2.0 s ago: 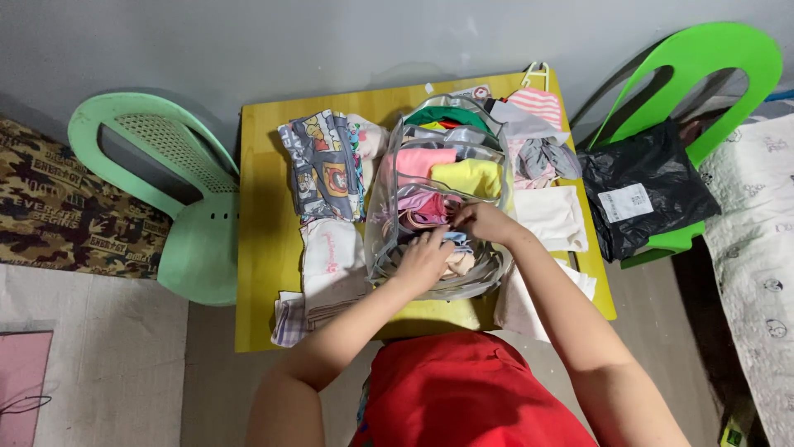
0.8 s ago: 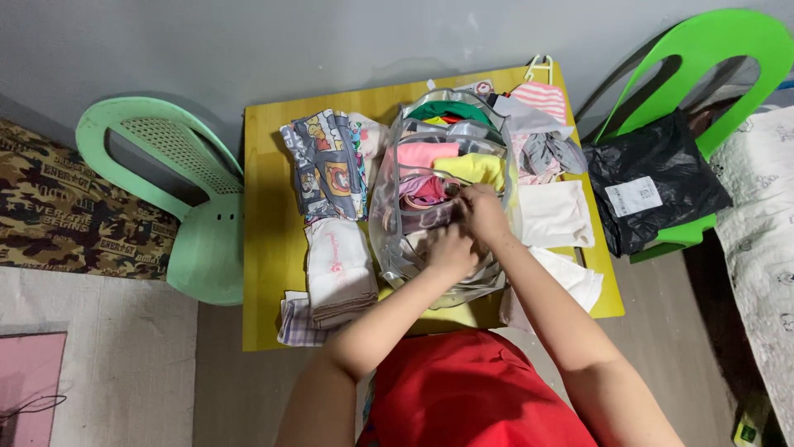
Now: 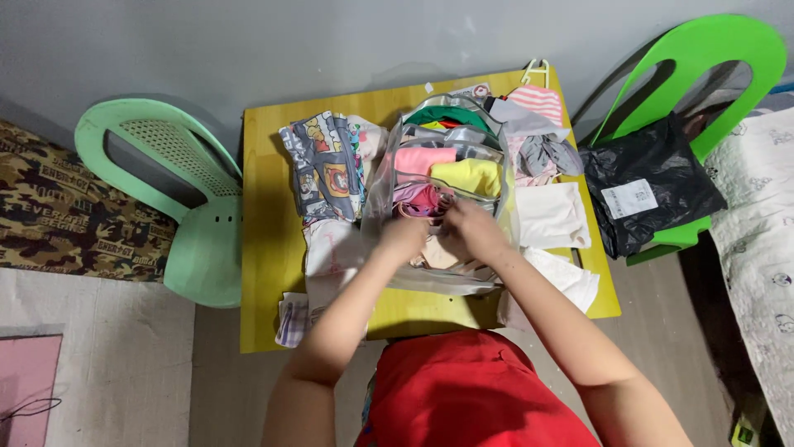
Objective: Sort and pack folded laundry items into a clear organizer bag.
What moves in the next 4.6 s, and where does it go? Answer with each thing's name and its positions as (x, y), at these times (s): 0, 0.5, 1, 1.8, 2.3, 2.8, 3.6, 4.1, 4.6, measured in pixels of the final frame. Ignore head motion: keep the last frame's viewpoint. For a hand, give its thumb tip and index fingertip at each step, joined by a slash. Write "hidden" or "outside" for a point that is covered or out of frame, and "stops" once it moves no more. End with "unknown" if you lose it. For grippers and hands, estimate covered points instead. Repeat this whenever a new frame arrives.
clear mesh organizer bag: (440, 199) (444, 200) (448, 199) (449, 202) (449, 199) (451, 204) stops
bundle of pink and maroon garments: (421, 201) (438, 210) (443, 208) (446, 211) (465, 193) (478, 202) (477, 220) (467, 232) (459, 224)
left hand: (418, 237)/(420, 237) (440, 225)/(427, 205) (466, 212)/(472, 204) (424, 230)/(439, 194) (470, 194)/(450, 171) (473, 195)/(475, 186) (463, 238)/(480, 183) (451, 240)/(459, 212) (425, 209)/(435, 205)
right hand: (450, 236)/(453, 230) (457, 261)/(452, 254) (460, 254)/(455, 252) (452, 251)/(451, 243) (448, 257)/(442, 248) (470, 236)/(466, 220) (492, 238)/(491, 210) (486, 243)/(476, 211) (496, 224)/(486, 213)

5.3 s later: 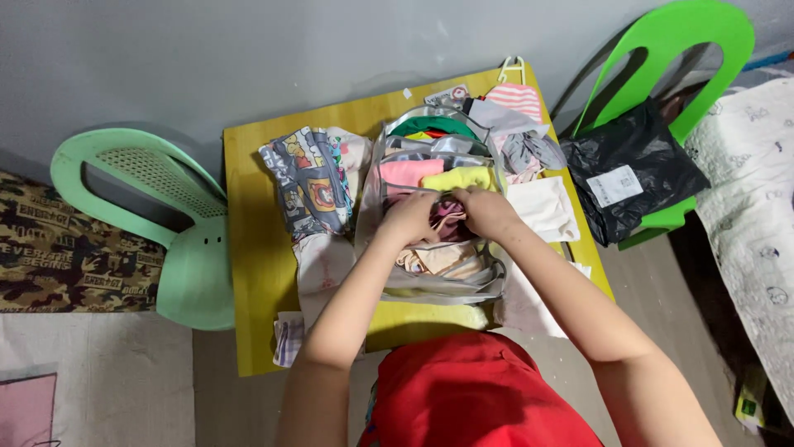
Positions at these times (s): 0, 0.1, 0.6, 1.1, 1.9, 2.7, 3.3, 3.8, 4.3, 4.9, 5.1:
clear mesh organizer bag: (431, 207) (431, 207) (427, 204) (435, 202) (434, 229) (428, 233) (430, 230) (428, 229) (429, 225) stops
bundle of pink and maroon garments: (447, 219) (453, 218) (461, 197) (456, 192) (465, 235) (416, 250) (413, 254) stops
left hand: (433, 241)/(434, 204) (449, 243)/(452, 195) (449, 211)/(446, 191) (444, 205)/(447, 180) (445, 255)/(449, 251) (463, 250)/(458, 240) (463, 261)/(462, 246) (427, 226)/(425, 226) (444, 220)/(450, 215) (432, 216)/(426, 185) (427, 200)/(424, 193)
right hand: (470, 213)/(460, 197) (467, 217)/(456, 195) (444, 239)/(443, 235) (432, 238)/(436, 234) (427, 289)/(420, 286) (451, 216)/(448, 208) (444, 237)/(439, 224) (433, 237)/(438, 231) (436, 265)/(439, 251) (443, 213)/(451, 217) (438, 234)/(431, 205)

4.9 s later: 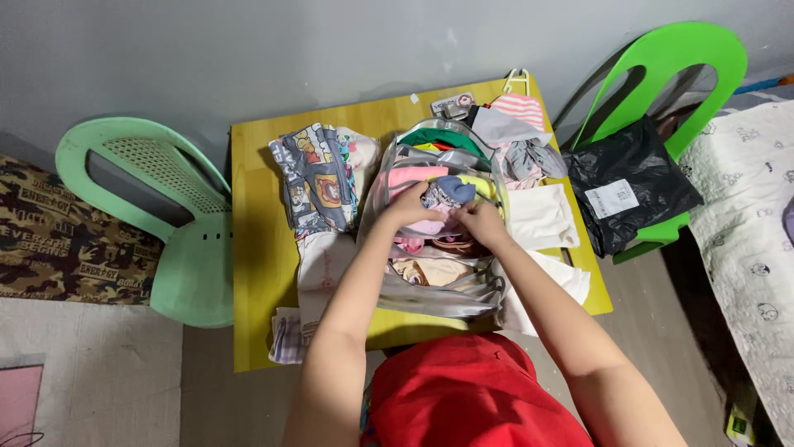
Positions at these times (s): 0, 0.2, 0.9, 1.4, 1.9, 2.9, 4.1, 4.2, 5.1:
clear mesh organizer bag: (434, 221) (435, 221) (438, 219) (438, 222) (438, 227) (432, 210) (432, 202) (429, 199) (433, 193)
bundle of pink and maroon garments: (440, 246) (440, 246) (440, 246) (440, 246) (455, 240) (457, 192) stops
bundle of blue and lilac garments: (442, 202) (440, 203) (445, 205) (440, 221) (439, 223) (443, 178) stops
left hand: (442, 217)/(437, 186) (437, 201)/(433, 195) (425, 204)/(426, 204) (428, 204)/(424, 202) (409, 244)/(416, 225) (395, 221)/(399, 215) (434, 266)/(441, 263) (431, 264)/(441, 262) (403, 235)/(401, 219)
right hand: (453, 214)/(460, 219) (449, 233)/(443, 205) (449, 228)/(453, 225) (454, 224)/(451, 213) (483, 248)/(460, 224) (462, 221)/(463, 212) (462, 229)/(458, 219) (461, 231)/(456, 218) (434, 232)/(431, 206)

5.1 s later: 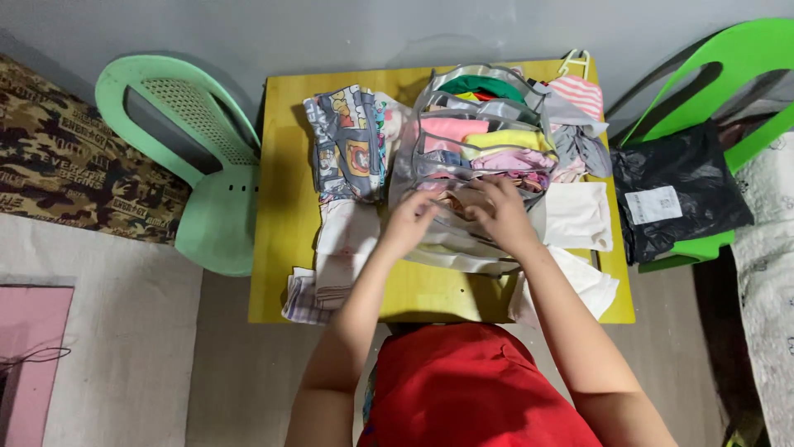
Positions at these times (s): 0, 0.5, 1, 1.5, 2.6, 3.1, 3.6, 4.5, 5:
folded pinkish-white cloths: (567, 286) (570, 289) (566, 285) (570, 283) (573, 275) (558, 280) (624, 225) (463, 177) (471, 198)
left hand: (437, 209)/(437, 193) (570, 274)/(574, 240) (546, 288)/(531, 246) (541, 287)/(526, 255) (560, 266)/(562, 246) (534, 270)/(519, 238) (572, 241)/(563, 199) (431, 191)/(428, 167) (458, 194)/(465, 183)
right hand: (470, 211)/(472, 184) (577, 236)/(589, 222) (574, 290)/(592, 279) (590, 288)/(598, 276) (606, 277)/(593, 278) (577, 281)/(573, 270) (636, 223)/(649, 198) (470, 256)/(455, 244) (473, 259)/(452, 237)

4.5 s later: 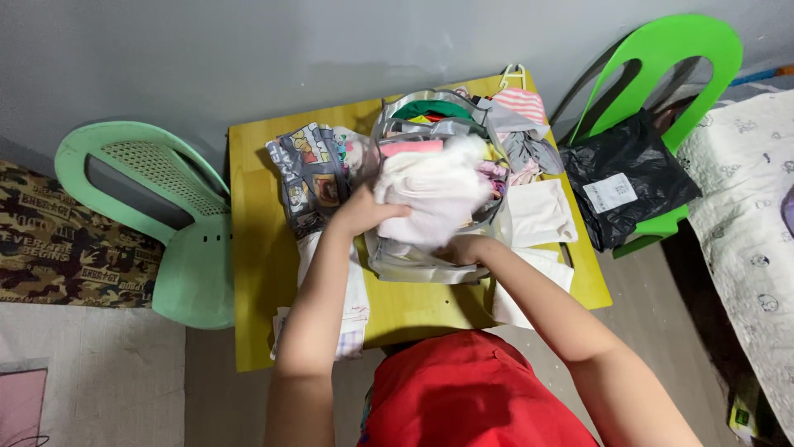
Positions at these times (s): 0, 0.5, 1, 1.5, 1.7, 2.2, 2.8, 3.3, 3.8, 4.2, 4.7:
folded pinkish-white cloths: (431, 192) (444, 211) (448, 210) (441, 224) (432, 238) (443, 243) (446, 236) (416, 240) stops
folded white towels: (533, 286) (533, 286) (533, 286) (533, 286) (533, 286) (533, 286) (533, 286) (540, 279) (543, 280) (578, 259) (472, 219)
left hand: (404, 210)/(397, 188) (431, 210)/(436, 199) (437, 206)/(439, 186) (424, 226)/(434, 204) (411, 244)/(424, 226) (421, 247)/(439, 234) (446, 227)/(447, 210) (529, 280)/(537, 265) (509, 245)/(512, 227) (501, 223)/(508, 212) (409, 202)/(453, 192)
right hand: (452, 266)/(436, 257) (454, 268)/(432, 250) (449, 276)/(442, 276) (451, 271)/(447, 264) (464, 261)/(472, 260) (462, 245)/(449, 232) (537, 227)/(533, 218) (533, 282)/(573, 268) (551, 280)/(550, 266) (603, 268)/(583, 230) (484, 210)/(490, 173)

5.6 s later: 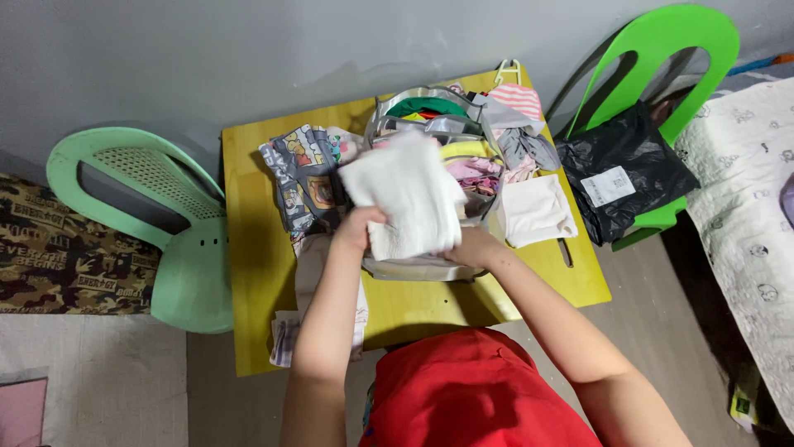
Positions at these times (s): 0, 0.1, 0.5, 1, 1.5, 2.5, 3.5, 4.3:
folded white towels: (404, 199) (435, 212) (458, 208) (459, 206) (438, 205) (442, 220) (453, 254) (455, 243)
left hand: (384, 216)/(396, 204) (405, 217)/(413, 212) (438, 211)/(448, 196) (442, 205)/(441, 191) (419, 209)/(416, 192) (409, 248)/(415, 230) (457, 247)/(468, 243) (450, 248)/(444, 229)
right hand: (438, 255)/(436, 240) (443, 254)/(432, 236) (460, 282)/(438, 263) (454, 285)/(442, 279) (451, 256)/(455, 254) (447, 263)/(453, 261) (491, 227)/(482, 218) (489, 212)/(491, 205)

